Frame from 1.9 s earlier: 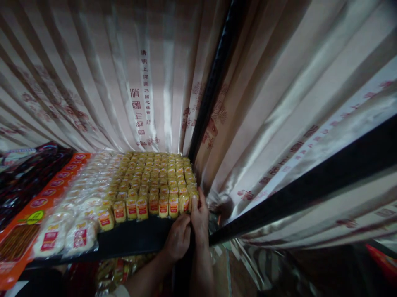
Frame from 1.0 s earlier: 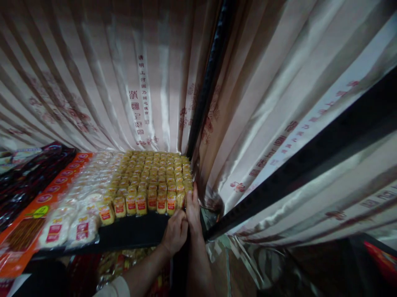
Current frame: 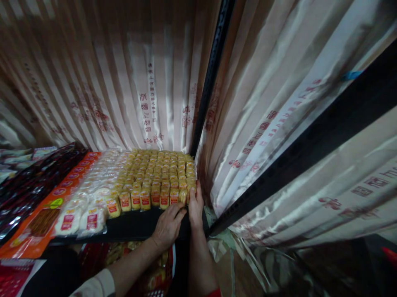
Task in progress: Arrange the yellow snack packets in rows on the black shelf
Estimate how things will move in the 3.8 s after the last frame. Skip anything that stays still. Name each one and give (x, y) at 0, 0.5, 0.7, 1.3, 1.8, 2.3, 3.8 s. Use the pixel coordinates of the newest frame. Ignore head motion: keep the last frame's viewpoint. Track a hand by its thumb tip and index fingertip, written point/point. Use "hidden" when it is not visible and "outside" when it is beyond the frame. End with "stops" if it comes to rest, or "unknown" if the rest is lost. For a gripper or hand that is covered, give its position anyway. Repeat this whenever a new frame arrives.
yellow snack packet with red label: (183, 196) (183, 195) (184, 196) (185, 195) (184, 192) (183, 191) (181, 187)
left hand: (179, 218)/(188, 212) (179, 218)/(187, 209) (177, 211)/(182, 204) (180, 205)/(184, 200) (181, 205)/(186, 197) (182, 205)/(186, 197) (186, 208)/(189, 195)
right hand: (193, 188)/(198, 180) (193, 191)/(198, 182) (194, 191)/(198, 184) (194, 192)/(198, 184) (194, 190)/(199, 183) (197, 197)/(200, 189) (183, 192)/(181, 185)

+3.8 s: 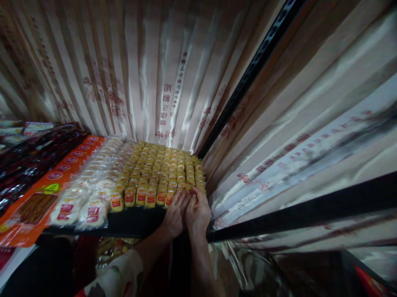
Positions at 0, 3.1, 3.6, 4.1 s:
yellow snack packet with red label: (201, 191) (203, 199) stops

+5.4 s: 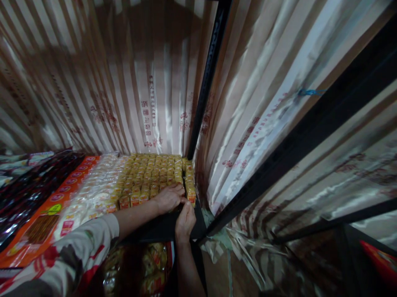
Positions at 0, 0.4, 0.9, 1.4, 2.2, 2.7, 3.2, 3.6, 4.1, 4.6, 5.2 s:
left hand: (182, 201)/(179, 202) (182, 203)/(181, 202) (184, 209)/(188, 196) (182, 211)/(183, 196) (180, 207)/(183, 193) (180, 209)/(184, 195) (181, 210)/(184, 196) (178, 208)/(184, 195) (178, 211)/(184, 195) stops
right hand: (189, 204)/(181, 200) (192, 199)/(199, 191) (191, 196)/(197, 188) (177, 164)/(176, 162) (175, 163)/(180, 159) (174, 164)/(178, 161) (175, 161)/(177, 159) (198, 166)/(195, 168) (195, 191)/(202, 186) (188, 190)/(197, 183) (193, 185)/(192, 180)

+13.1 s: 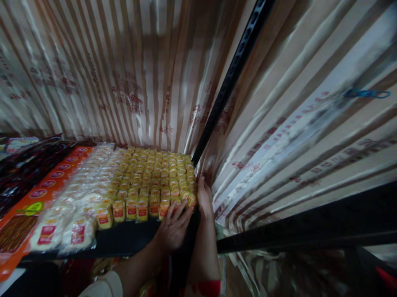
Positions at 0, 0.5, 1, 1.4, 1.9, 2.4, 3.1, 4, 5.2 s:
yellow snack packet with red label: hidden hidden hidden hidden hidden (176, 203) (176, 210) (175, 211) (177, 205)
left hand: (187, 226)/(194, 214) (187, 226)/(194, 214) (187, 226)/(194, 215) (186, 225)/(192, 215) (184, 224)/(188, 217) (184, 224)/(193, 220) (199, 174)/(195, 170) (172, 228)/(181, 220) outside

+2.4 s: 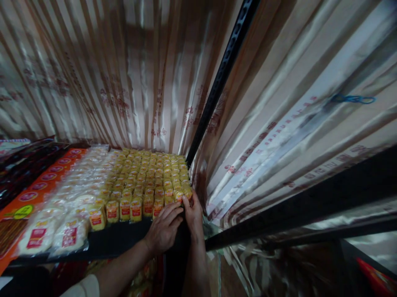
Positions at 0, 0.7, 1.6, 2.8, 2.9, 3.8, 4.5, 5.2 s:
yellow snack packet with red label: (169, 201) (169, 209) (169, 210) (171, 204) (171, 203) (169, 201) (170, 199) (170, 197)
left hand: (177, 222)/(185, 218) (192, 173)/(189, 169) (164, 225)/(173, 218) outside outside (153, 240)/(166, 221) (161, 230)/(171, 215) (161, 231)/(168, 214)

